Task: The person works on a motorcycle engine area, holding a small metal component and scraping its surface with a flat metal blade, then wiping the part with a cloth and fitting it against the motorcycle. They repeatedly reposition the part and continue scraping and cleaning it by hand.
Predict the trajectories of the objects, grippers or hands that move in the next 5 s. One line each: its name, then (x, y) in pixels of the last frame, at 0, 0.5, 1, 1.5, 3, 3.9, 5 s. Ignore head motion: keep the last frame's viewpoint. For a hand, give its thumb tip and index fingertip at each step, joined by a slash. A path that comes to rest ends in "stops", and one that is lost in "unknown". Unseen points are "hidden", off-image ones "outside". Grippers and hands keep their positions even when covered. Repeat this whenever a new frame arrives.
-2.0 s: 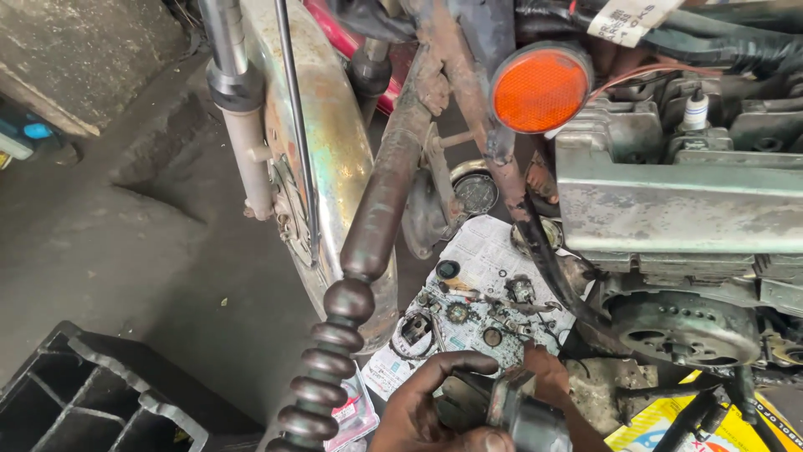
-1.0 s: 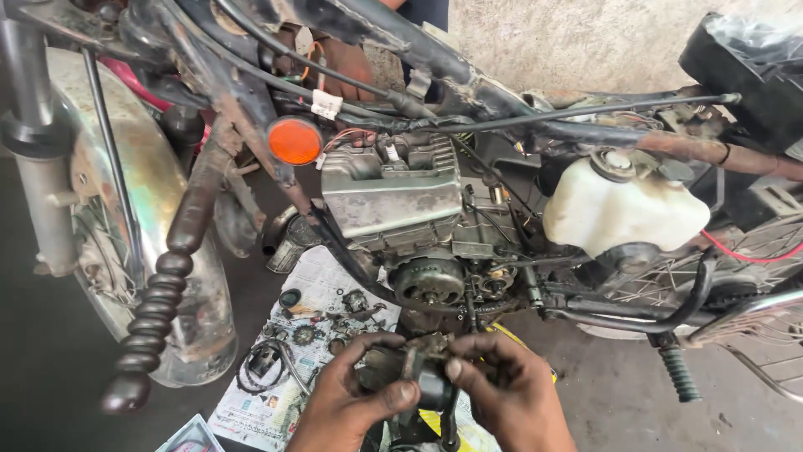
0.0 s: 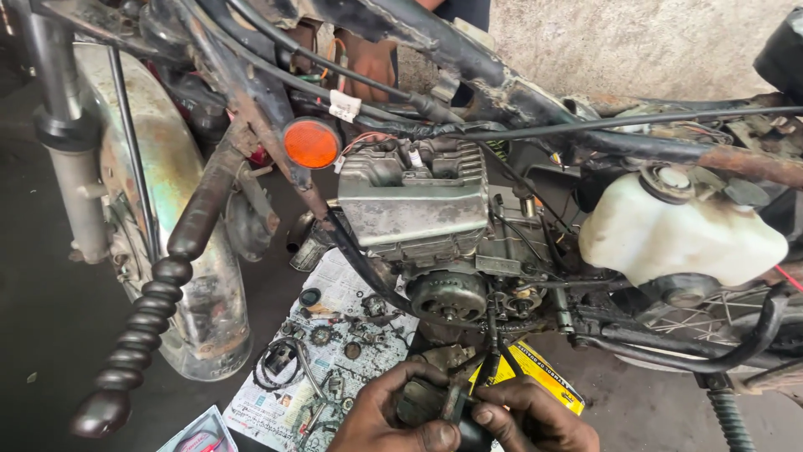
small metal engine part with black rubber flange: (449, 411) (443, 412) (436, 442) (436, 449) (423, 419) (430, 432) (434, 424)
left hand: (445, 424)/(446, 387) (434, 430)/(441, 389) outside/(445, 398) outside/(443, 414) (421, 411)/(421, 383) (425, 425)/(426, 407) (421, 410)/(420, 398)
right hand: (479, 410)/(485, 396) (476, 413)/(472, 377) outside/(452, 432) outside/(453, 440) (459, 417)/(465, 404) (457, 422)/(465, 406) (465, 410)/(465, 400)

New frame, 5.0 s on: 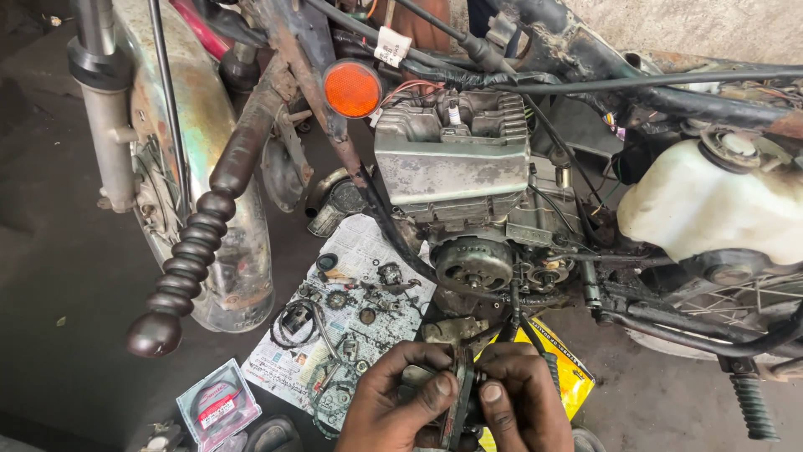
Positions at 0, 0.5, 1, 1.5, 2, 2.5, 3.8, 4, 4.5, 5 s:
small metal engine part with black rubber flange: (458, 394) (456, 392) (455, 392) (459, 392) (460, 393) (458, 391) (471, 401) (472, 405) (468, 415) (447, 361)
left hand: (446, 380)/(444, 368) (443, 375)/(441, 365) (445, 381)/(442, 367) (449, 381)/(448, 368) (448, 380)/(449, 365) (447, 377)/(447, 365) (460, 404)/(466, 378) (463, 409)/(469, 384) (456, 391)/(470, 368) (404, 332)/(433, 319)
right hand: (491, 383)/(490, 373) (485, 380)/(485, 373) (480, 377)/(484, 372) (485, 381)/(490, 383) (483, 382)/(490, 379) (483, 378)/(489, 376) (498, 406)/(505, 395) (493, 395)/(500, 394) (476, 371)/(486, 384) (511, 369)/(507, 353)

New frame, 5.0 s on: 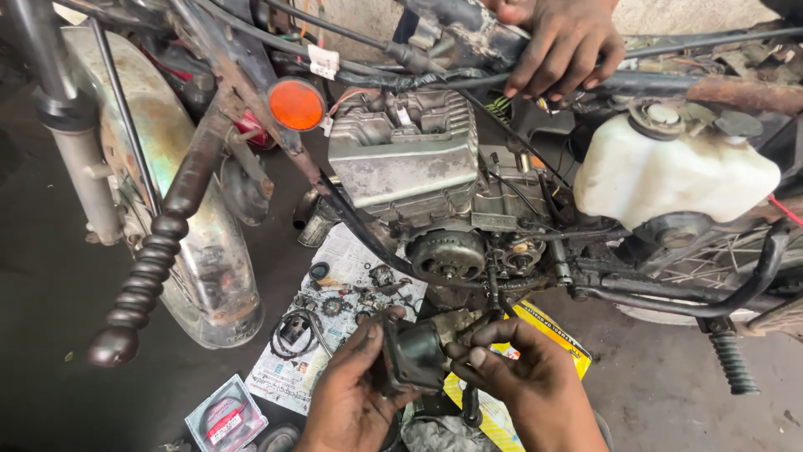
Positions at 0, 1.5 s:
left hand: (371, 329)/(401, 315) (385, 341)/(392, 315)
right hand: (477, 353)/(474, 340) (455, 359)/(454, 344)

